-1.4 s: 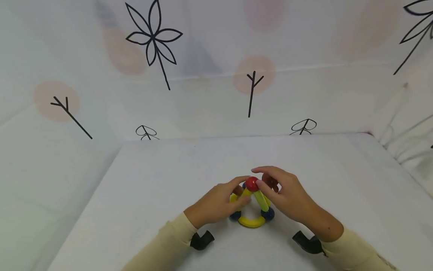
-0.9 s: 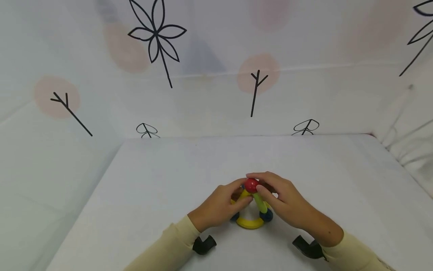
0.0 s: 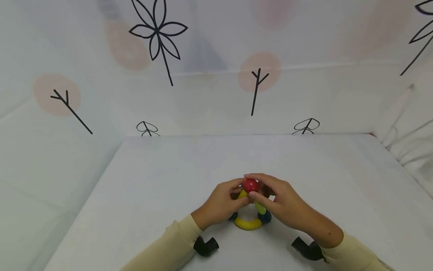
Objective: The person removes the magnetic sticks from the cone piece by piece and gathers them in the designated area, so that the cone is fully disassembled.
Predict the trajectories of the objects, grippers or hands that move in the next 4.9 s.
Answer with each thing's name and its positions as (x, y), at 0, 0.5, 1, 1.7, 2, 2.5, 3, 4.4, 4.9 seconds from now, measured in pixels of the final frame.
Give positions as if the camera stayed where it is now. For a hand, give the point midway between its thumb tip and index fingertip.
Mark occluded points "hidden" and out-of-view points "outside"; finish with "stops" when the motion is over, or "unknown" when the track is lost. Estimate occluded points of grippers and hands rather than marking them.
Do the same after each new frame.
red magnetic ball: (250, 186) (251, 186) (255, 182) (268, 177) (267, 182) (266, 184) stops
lime green straight stick: (260, 206) (260, 206) (260, 206) (261, 202) (260, 202) (260, 202) (259, 202) (266, 203) (279, 212)
yellow straight stick: (242, 196) (243, 197) (244, 194) (244, 196) (243, 195) (243, 195) (243, 196) (229, 202) (219, 209)
left hand: (262, 191) (262, 192) (263, 191) (263, 192) (263, 192) (263, 191) (262, 191) (243, 210) (235, 216)
right hand: (252, 188) (253, 189) (259, 184) (272, 179) (272, 184) (270, 186) (270, 187) (269, 212) (278, 221)

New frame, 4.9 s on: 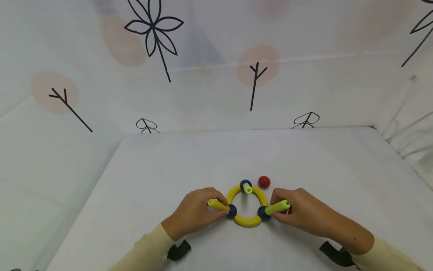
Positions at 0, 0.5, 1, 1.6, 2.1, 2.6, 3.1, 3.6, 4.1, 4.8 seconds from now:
lime green straight stick: (248, 188) (248, 188) (248, 188) (248, 188) (248, 188) (246, 187) (248, 183) (250, 179) (252, 178) (286, 152)
lime green straight stick: (277, 207) (283, 211) (283, 214) (276, 213) (285, 216) stops
left hand: (234, 211) (227, 212) (226, 215) (228, 211) (243, 186) (250, 186) stops
right hand: (277, 215) (283, 219) (285, 219) (281, 213) (262, 190) (250, 191) (255, 186) (257, 179) (258, 180) (292, 148)

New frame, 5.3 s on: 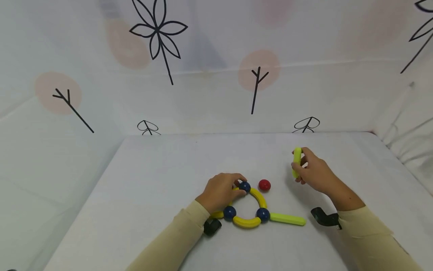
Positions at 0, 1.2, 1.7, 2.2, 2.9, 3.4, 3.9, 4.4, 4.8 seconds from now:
lime green straight stick: (297, 163) (291, 178) stops
left hand: (252, 189) (253, 190) (253, 189) (255, 184) (269, 206) (270, 217) stops
right hand: (299, 159) (293, 176) (294, 173) (290, 170) (281, 211) (283, 221) stops

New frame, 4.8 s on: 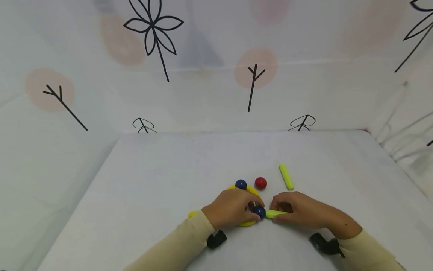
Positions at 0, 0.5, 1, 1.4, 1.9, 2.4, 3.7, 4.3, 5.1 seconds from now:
lime green straight stick: (277, 215) (278, 213) (285, 207) (292, 173) (293, 173) (291, 174) (292, 174) (281, 169) (281, 169)
yellow straight stick: (193, 215) (193, 215) (193, 215) (193, 215) (193, 215) (193, 215) (210, 182) (206, 177) (206, 177)
blue magnetic ball: (241, 185) (241, 185) (241, 185) (241, 185) (241, 185) (241, 185) (254, 189) stops
blue magnetic ball: (258, 213) (259, 213) (259, 213) (259, 213) (258, 213) (258, 213) (247, 219) (241, 221) (241, 221)
yellow curved stick: (255, 193) (255, 193) (255, 193) (255, 193) (255, 193) (255, 193) (260, 203) (256, 210) (256, 210)
left hand: (269, 216) (269, 216) (269, 215) (268, 216) (268, 216) (269, 216) (253, 222) (240, 200) (225, 207)
right hand: (278, 218) (281, 217) (282, 201) (293, 166) (299, 169) (297, 171) (295, 171) (294, 164) (226, 174)

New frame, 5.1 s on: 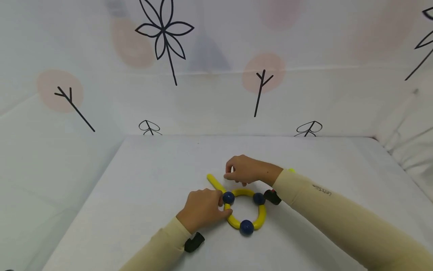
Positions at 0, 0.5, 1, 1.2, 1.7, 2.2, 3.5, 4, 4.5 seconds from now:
yellow straight stick: (216, 184) (218, 182) (220, 181) (220, 180) (224, 176) (231, 161) (305, 171) (306, 183) (305, 182)
blue magnetic ball: (246, 227) (241, 231) (237, 230) stops
yellow curved stick: (261, 217) (258, 223) (256, 225) stops
left hand: (231, 212) (229, 210) (232, 203) (233, 202) stops
right hand: (232, 179) (227, 187) (229, 186) (229, 185) (231, 182) (236, 166) (311, 173) (312, 182) (310, 181)

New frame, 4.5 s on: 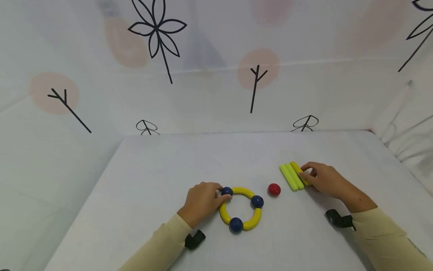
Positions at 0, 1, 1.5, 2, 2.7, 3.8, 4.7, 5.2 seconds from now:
blue magnetic ball: (257, 202) (257, 202) (257, 202) (258, 201) (257, 203) (257, 203) (263, 210) (267, 220)
yellow curved stick: (254, 220) (254, 220) (254, 220) (254, 220) (255, 224) (255, 223) (255, 229) (251, 234)
yellow curved stick: (244, 191) (244, 191) (244, 191) (245, 191) (243, 193) (243, 194) (237, 190) (232, 186)
left hand: (233, 195) (233, 195) (239, 189) (250, 190) (246, 195) (245, 195) (239, 192) (235, 188)
right hand: (307, 175) (308, 170) (286, 181) (262, 203) (260, 206) (260, 206) (265, 215) (270, 226)

